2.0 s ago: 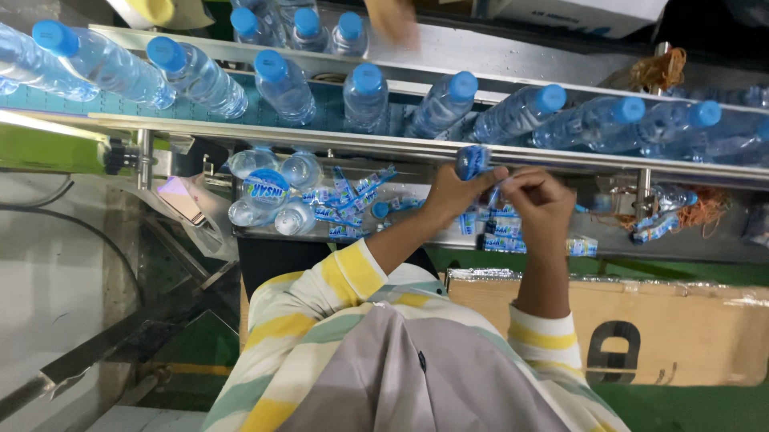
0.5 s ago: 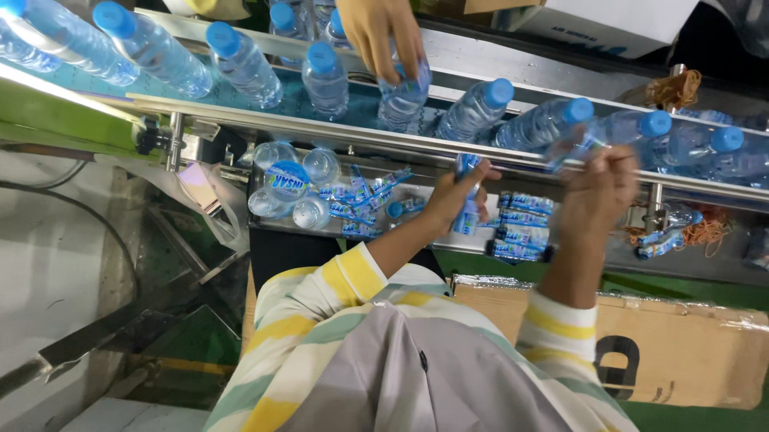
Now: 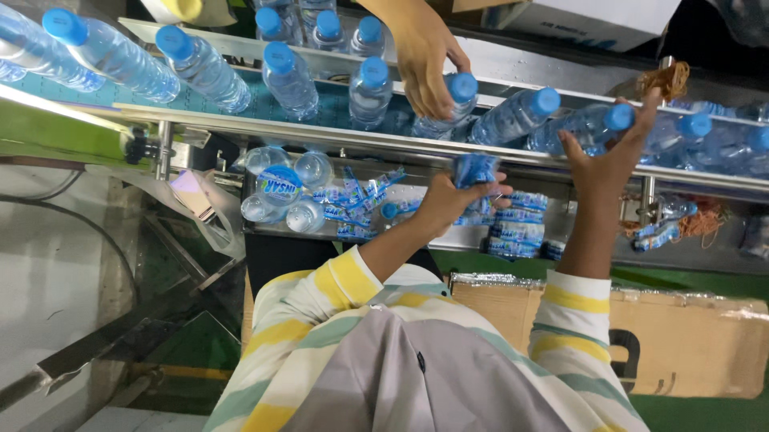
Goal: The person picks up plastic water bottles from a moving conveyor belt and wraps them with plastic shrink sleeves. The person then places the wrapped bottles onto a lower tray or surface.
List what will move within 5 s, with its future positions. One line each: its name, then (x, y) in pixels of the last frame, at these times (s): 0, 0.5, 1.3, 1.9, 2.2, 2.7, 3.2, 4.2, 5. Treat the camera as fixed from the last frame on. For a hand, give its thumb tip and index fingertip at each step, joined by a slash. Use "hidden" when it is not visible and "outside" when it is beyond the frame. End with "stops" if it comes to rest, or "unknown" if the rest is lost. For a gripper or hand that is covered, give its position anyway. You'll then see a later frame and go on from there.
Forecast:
bundle of blue shrink sleeves: (476, 180) (478, 188) (468, 180) (460, 179) (454, 180) (450, 172) (441, 177) (442, 183) (399, 186)
single shrink sleeve: hidden hidden hidden (545, 138) (554, 85) hidden hidden hidden hidden
left hand: (498, 186)/(502, 176) (497, 173)/(504, 200) (494, 182)/(461, 196) (486, 167)/(488, 184) (463, 189)/(480, 187) (481, 172)/(480, 177) (463, 162)/(470, 180) (464, 171)/(470, 190) (413, 166)/(432, 188)
right hand: (560, 133)/(658, 95) (605, 156)/(614, 162) (612, 123)/(731, 92) (550, 141)/(552, 156) (550, 90)/(558, 91) (553, 133)/(626, 132) (510, 95)/(516, 99) (674, 134)/(678, 147) (393, 88)/(394, 85)

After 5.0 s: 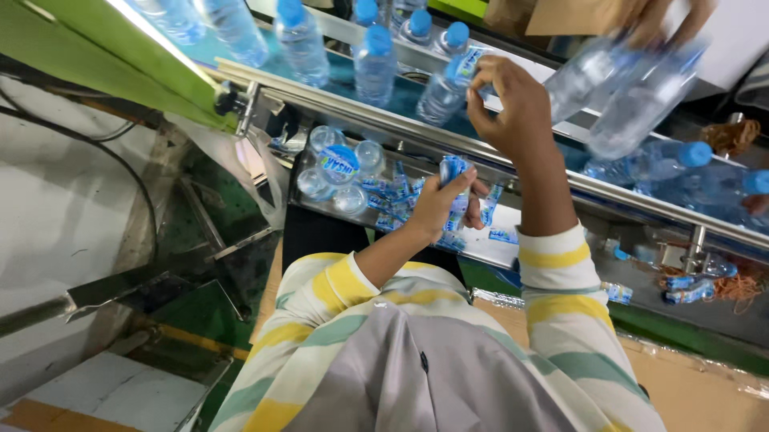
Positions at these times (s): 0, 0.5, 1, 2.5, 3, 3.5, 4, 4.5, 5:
bundle of blue shrink sleeves: (454, 186) (424, 170) (445, 176) (445, 184) (464, 185) (438, 182) (447, 179) (428, 176) (433, 182)
single shrink sleeve: (472, 68) (512, 108) hidden hidden hidden hidden hidden hidden hidden
single shrink sleeve: hidden hidden hidden hidden hidden hidden hidden (515, 83) (531, 105)
left hand: (473, 169)/(486, 194) (447, 167)/(454, 164) (476, 171)/(464, 184) (456, 191)/(477, 183) (491, 181)/(478, 191) (453, 186)/(467, 180) (475, 174)/(464, 180) (446, 155)/(458, 166) (443, 187)/(463, 184)
right hand: (473, 91)/(476, 88) (492, 111)/(533, 76) (465, 176)/(476, 173) (557, 116)/(575, 102) (477, 199)/(490, 191) (518, 96)/(533, 94) (495, 170)/(545, 146) (526, 86)/(545, 82) (522, 105)/(535, 81)

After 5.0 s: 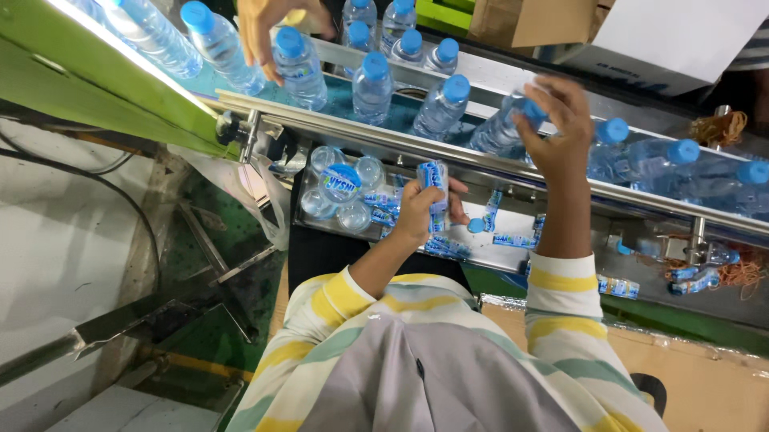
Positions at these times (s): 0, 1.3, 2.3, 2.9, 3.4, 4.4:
bundle of blue shrink sleeves: (434, 192) (490, 194) (471, 190) (456, 193) (471, 194) (468, 202)
single shrink sleeve: hidden hidden hidden (541, 94) (577, 131) hidden
left hand: (444, 196)/(464, 192) (510, 186)/(489, 202) (497, 190)/(493, 192) (468, 193)/(488, 189) (487, 189)/(499, 175) (485, 172)/(497, 198)
right hand: (515, 111)/(526, 88) (503, 204)/(519, 199) (557, 176)/(617, 155) (523, 107)/(535, 110) (555, 128)/(615, 96) (543, 113)/(550, 114)

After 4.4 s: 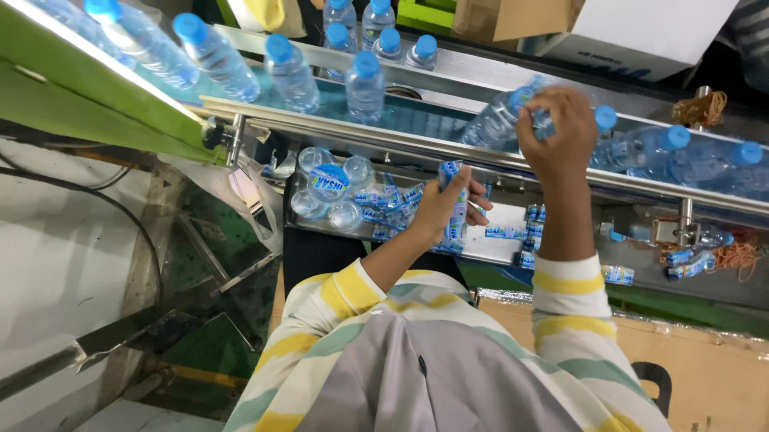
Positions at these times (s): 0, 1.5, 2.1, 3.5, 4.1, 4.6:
bundle of blue shrink sleeves: (454, 197) (435, 183) (445, 182) (452, 184) (442, 189) (448, 183)
left hand: (469, 166)/(483, 192) (452, 174)/(460, 169) (480, 171)/(464, 187) (480, 180)/(470, 185) (455, 172)/(472, 185) (473, 177)/(475, 181)
right hand: (523, 105)/(529, 105) (511, 109)/(536, 84) (506, 154)/(562, 132) (541, 133)/(623, 92) (501, 97)/(505, 94) (523, 124)/(588, 70)

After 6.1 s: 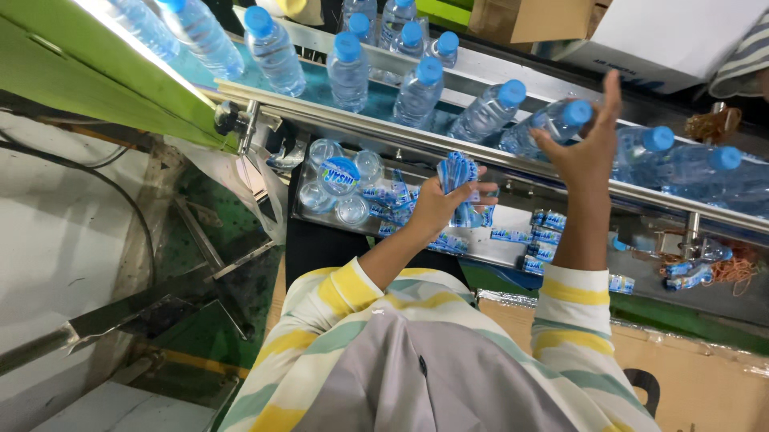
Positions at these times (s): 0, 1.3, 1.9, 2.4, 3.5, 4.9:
bundle of blue shrink sleeves: (459, 185) (458, 189) (459, 191) (435, 197) (438, 228) (442, 226)
left hand: (477, 183)/(484, 172) (477, 182)/(485, 169) (478, 187)/(480, 190) (456, 177)/(469, 191) (449, 224)/(455, 201) (460, 220)/(467, 207)
right hand: (530, 135)/(616, 73) (535, 122)/(618, 88) (561, 136)/(660, 132) (524, 158)/(524, 169) (605, 133)/(686, 103) (652, 125)/(661, 134)

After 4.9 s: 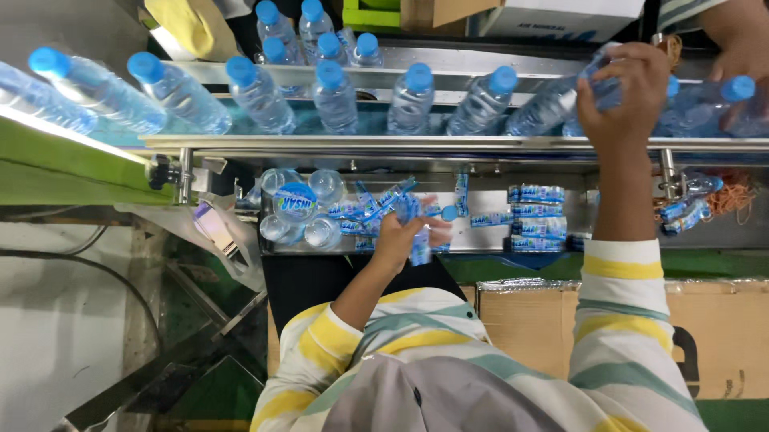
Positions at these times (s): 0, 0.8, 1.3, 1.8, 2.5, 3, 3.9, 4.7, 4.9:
bundle of blue shrink sleeves: (415, 226) (448, 197) (504, 174) (486, 169) (493, 187) (516, 183) (548, 178) (520, 163) (520, 165)
single shrink sleeve: hidden hidden hidden (535, 167) (695, 107) hidden hidden hidden hidden
left hand: (430, 216)/(436, 201) (468, 184)/(445, 208) (532, 172)/(507, 192) (525, 154)/(507, 174) (516, 171)/(519, 192) (523, 186)/(522, 187) (580, 172)/(565, 196) (549, 155)/(546, 162) (547, 158)/(532, 168)
right hand: (588, 71)/(598, 78) (622, 110)/(704, 68) (516, 187)/(531, 170) (545, 157)/(553, 161) (707, 122)/(708, 121) (686, 116)/outside (622, 121)/(630, 122) (633, 94)/(763, 78) (549, 172)/(557, 164)

